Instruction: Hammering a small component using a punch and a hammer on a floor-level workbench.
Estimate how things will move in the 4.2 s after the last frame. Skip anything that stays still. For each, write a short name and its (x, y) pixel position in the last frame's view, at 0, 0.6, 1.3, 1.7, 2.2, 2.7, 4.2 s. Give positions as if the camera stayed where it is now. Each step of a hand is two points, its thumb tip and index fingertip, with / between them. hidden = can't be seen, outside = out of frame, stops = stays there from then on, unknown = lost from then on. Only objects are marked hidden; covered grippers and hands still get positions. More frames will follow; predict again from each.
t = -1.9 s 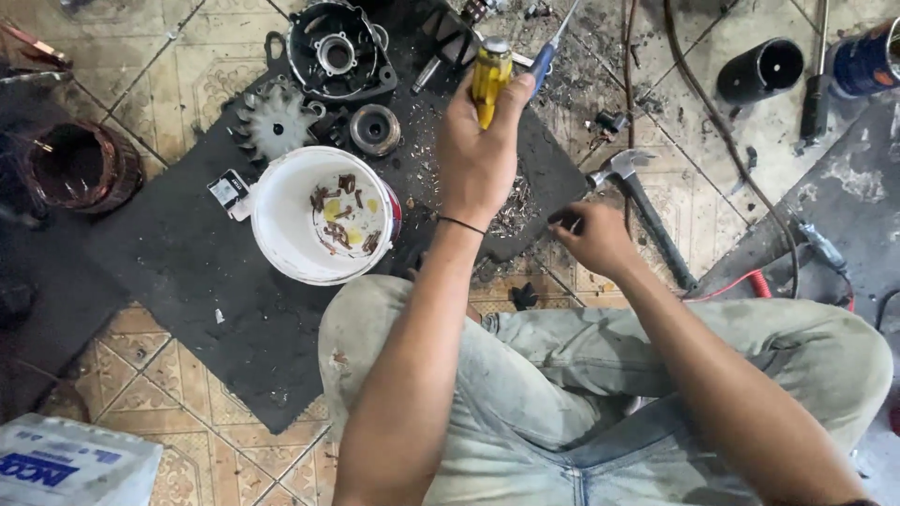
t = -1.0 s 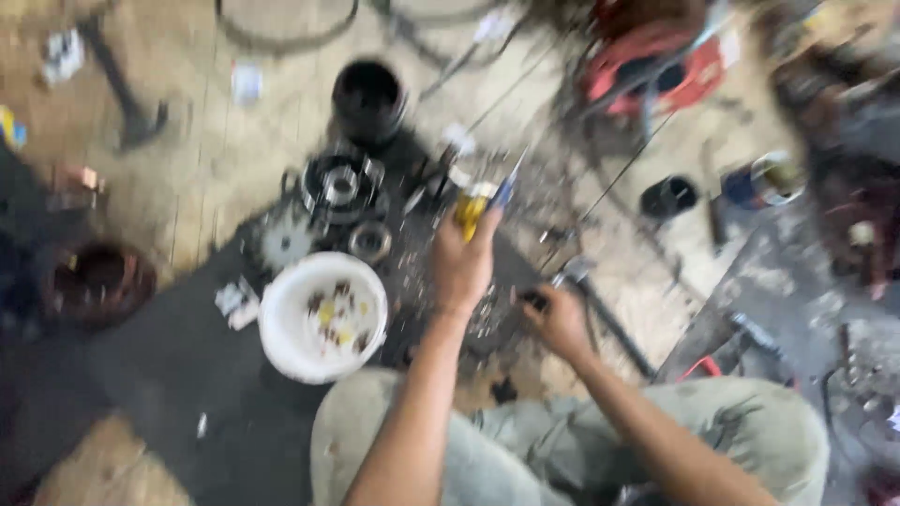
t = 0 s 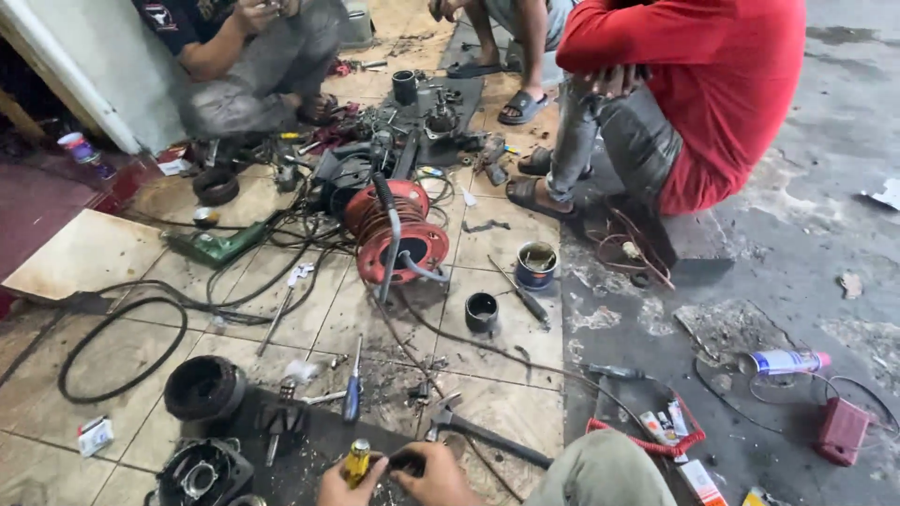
yellow-handled screwdriver: (357, 465) (352, 459) (356, 461) (352, 465) (364, 447) (360, 445) (352, 421)
small copper component: hidden (390, 452) (394, 453) (393, 454) (404, 435) (405, 432) hidden
left hand: (380, 468)/(377, 461) (381, 462)/(380, 458) (386, 464)/(388, 460) (383, 463)/(386, 464) (395, 447)/(391, 443) (397, 444)/(395, 438) (365, 425)/(355, 406)
right hand: (397, 477)/(395, 464) (396, 469)/(389, 454) (404, 463)/(393, 457) (408, 459)/(396, 456) (411, 430)/(408, 420) (419, 422)/(411, 417) (436, 462)/(430, 451)

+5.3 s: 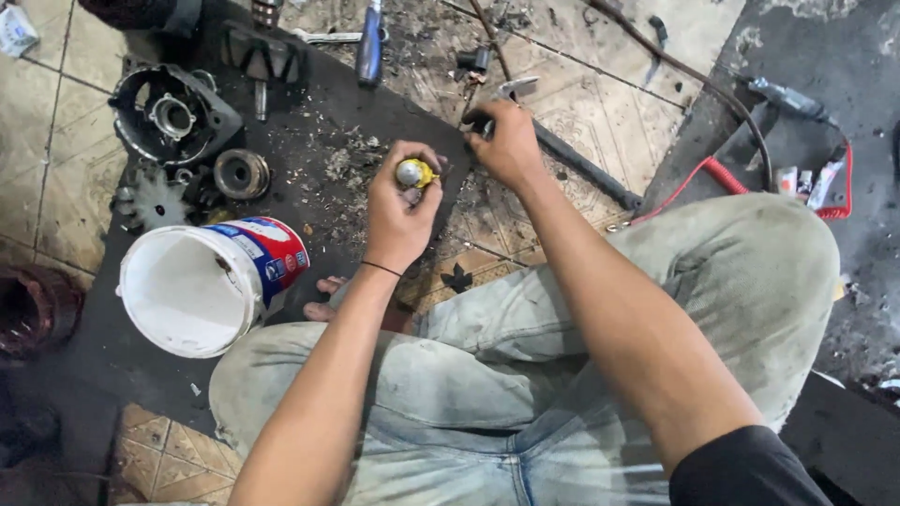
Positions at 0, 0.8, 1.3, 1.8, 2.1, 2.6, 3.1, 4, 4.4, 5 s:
yellow-handled screwdriver: (419, 174) (421, 178) (427, 182) (447, 188) (456, 184) (453, 184) (448, 187) (447, 177) (459, 173) (403, 158)
claw hammer with black handle: (568, 156) (568, 156) (568, 156) (557, 149) (596, 132) (607, 214) (656, 237) (711, 313) (638, 341) outside
left hand: (435, 180)/(435, 173) (436, 192)/(437, 173) (441, 197)/(444, 177) (454, 207)/(460, 179) (460, 205)/(467, 170) (457, 206)/(463, 176) (452, 202)/(457, 174) (449, 198)/(452, 165) (454, 189)/(464, 157) (430, 156)/(404, 135)
right hand: (467, 139)/(467, 124) (474, 135)/(468, 121) (484, 117)/(484, 112) (547, 140)/(552, 132) (589, 130)/(586, 114) (598, 179)/(554, 142) (609, 197)/(566, 157) (598, 220)/(563, 166) (606, 246)/(604, 194) (867, 419)/outside

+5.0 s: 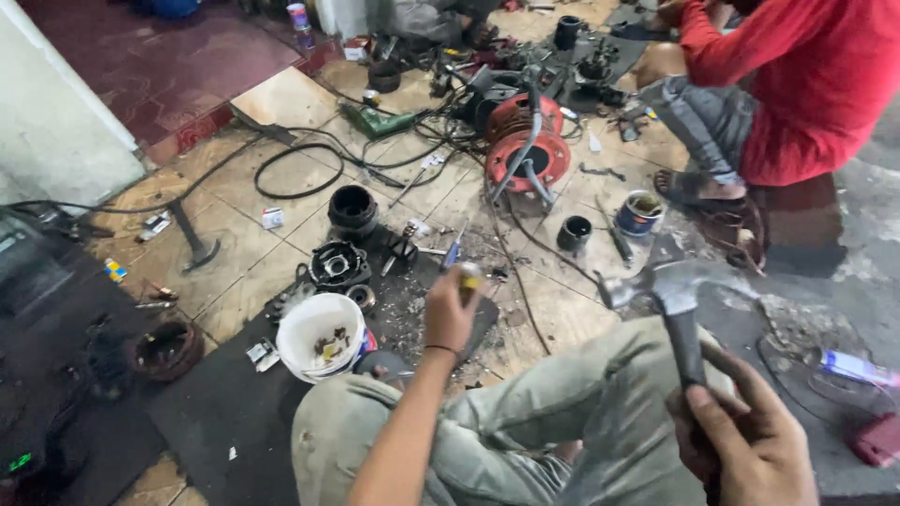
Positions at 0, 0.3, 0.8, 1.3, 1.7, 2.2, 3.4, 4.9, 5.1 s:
yellow-handled screwdriver: (468, 282) (395, 263) (419, 270) (442, 293) (436, 290) (447, 302) (453, 308) (454, 318) (454, 322)
claw hammer with black handle: (693, 377) (770, 387) (728, 306) (544, 268) (527, 258) (524, 247) (549, 237) (546, 241) (540, 229)
left hand: (482, 282)/(471, 274) (415, 260)/(400, 250) (434, 283)/(420, 263) (456, 314)/(437, 294) (460, 294)/(434, 277) (454, 311)/(454, 294) (473, 312)/(449, 306) (469, 322)/(452, 311) (469, 325)/(451, 313)
right hand: (699, 396)/(703, 354) (774, 405)/(778, 350) (735, 341)/(740, 285) (558, 291)/(562, 282) (534, 286)/(538, 272) (526, 280)/(527, 265) (529, 284)/(528, 265) (525, 287)/(523, 267) (526, 287)/(518, 257)

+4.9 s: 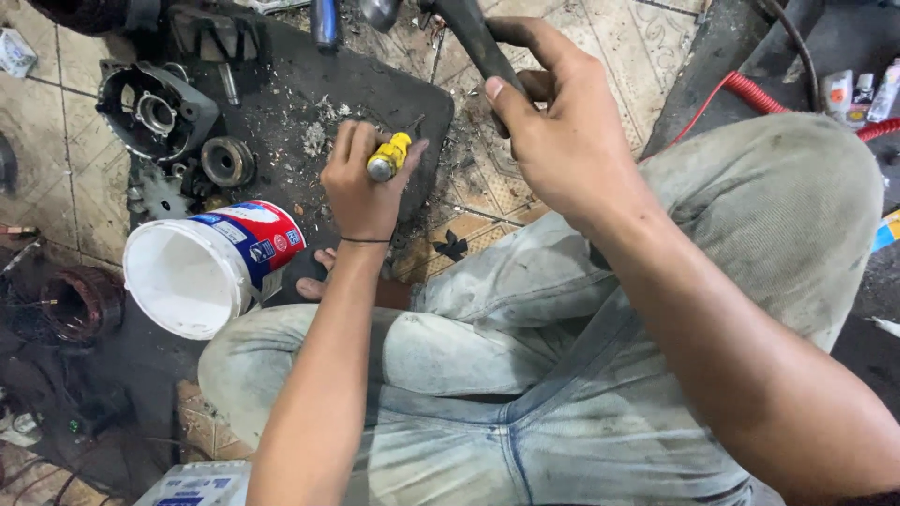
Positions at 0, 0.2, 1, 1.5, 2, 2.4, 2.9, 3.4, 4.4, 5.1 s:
yellow-handled screwdriver: (392, 153) (397, 153) (402, 144) (370, 154) (368, 141) (364, 138) (360, 148) (366, 153) stops
claw hammer with black handle: (509, 87) (492, 105) (532, 145) (530, 118) (524, 94) (525, 92) (538, 86) (540, 84) (548, 85) (548, 90)
left hand: (423, 144)/(382, 146) (426, 145)/(385, 144) (412, 152)/(389, 146) (400, 148)/(360, 149) (398, 152)/(365, 132) (394, 153)/(360, 131) (384, 165)/(359, 142) (386, 166)/(368, 143) (392, 165)/(372, 141) (393, 166)/(376, 142)
right hand: (499, 89)/(484, 25) (496, 124)/(455, 43) (504, 172)/(428, 159) (494, 131)/(446, 99) (516, 110)/(470, 56) (517, 107)/(471, 51) (528, 100)/(485, 46) (534, 96)/(489, 45) (538, 94)/(496, 50) (540, 92)/(496, 47)

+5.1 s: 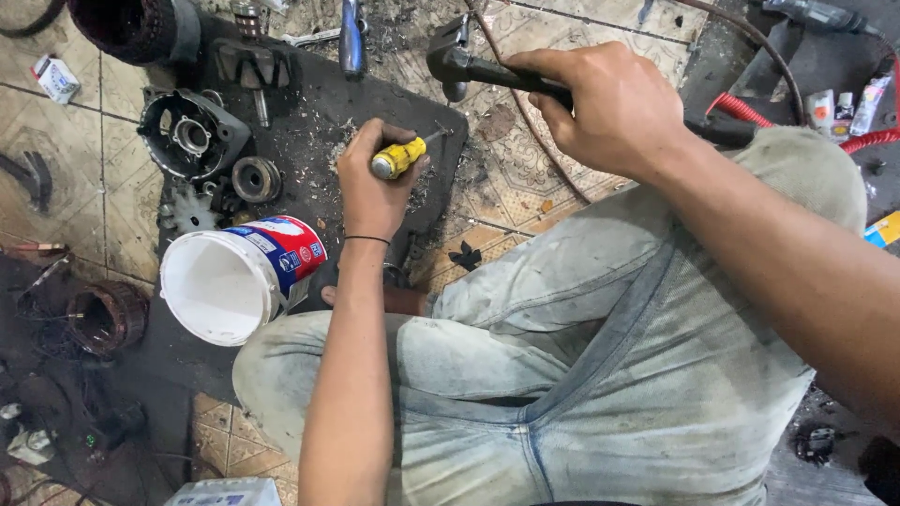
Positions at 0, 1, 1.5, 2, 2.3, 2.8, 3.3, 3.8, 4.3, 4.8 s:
yellow-handled screwdriver: (404, 156) (402, 155) (405, 153) (407, 151) (410, 152) (413, 149) (412, 141) (417, 140) (439, 139) (439, 142)
claw hammer with black handle: (565, 93) (578, 96) (577, 93) (579, 92) (582, 93) (587, 90) (580, 83) (560, 97) (485, 137) (461, 141)
left hand: (421, 166)/(407, 143) (420, 166)/(409, 140) (421, 166)/(410, 140) (422, 166)/(413, 138) (424, 165)/(415, 140) (427, 160)/(419, 136) (429, 152)/(414, 133) (434, 148)/(415, 132) (452, 146)/(426, 116) (452, 148)/(428, 130)
right hand: (558, 95)/(518, 56) (567, 96)/(527, 57) (567, 96)/(529, 55) (569, 96)/(531, 57) (573, 97)/(532, 56) (575, 92)/(536, 51) (571, 94)/(534, 50) (557, 107)/(514, 65) (453, 137)/(381, 144) (442, 145)/(359, 147)

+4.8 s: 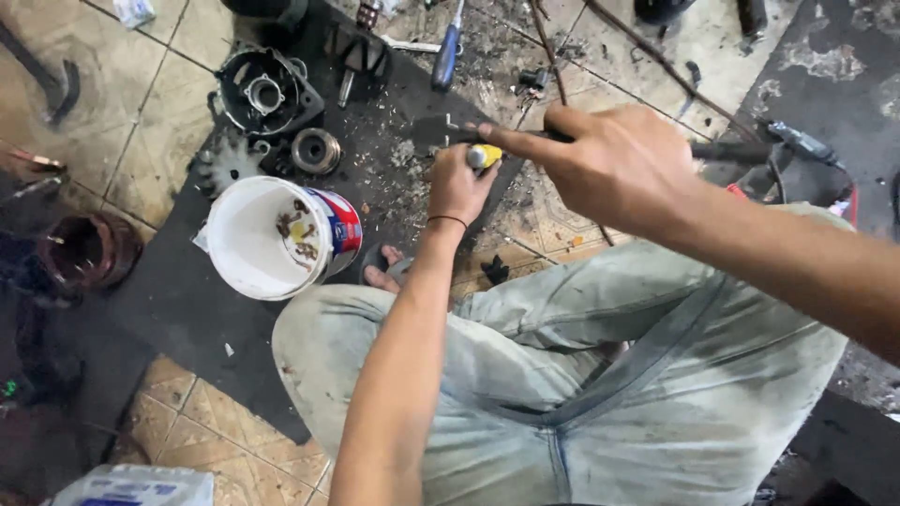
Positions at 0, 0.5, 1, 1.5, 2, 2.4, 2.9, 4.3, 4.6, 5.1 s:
yellow-handled screwdriver: (487, 156) (484, 157) (488, 151) (489, 152) (489, 152) (488, 153) hidden (389, 72) (383, 75) (384, 99)
claw hammer with black handle: (579, 142) (579, 155) (584, 148) (593, 158) (588, 161) (595, 159) (581, 163) (580, 128) stops
small copper component: hidden hidden hidden hidden hidden hidden hidden (533, 24) (539, 31) (527, 94)
left hand: (497, 165)/(480, 143) (498, 156)/(487, 136) (498, 157)/(479, 124) (501, 157)/(493, 133) (499, 154)/(483, 120) (508, 151)/(494, 135) (512, 149)/(488, 123) (424, 81)/(385, 58) (393, 88)/(354, 59) (378, 112)/(349, 78)
right hand: (556, 143)/(487, 124) (564, 156)/(503, 135) (569, 153)/(508, 131) (575, 162)/(524, 135) (577, 160)/(521, 142) (586, 155)/(526, 141) (570, 165)/(517, 147) (550, 69)/(551, 52) (521, 104)/outside (511, 130)/(532, 45)

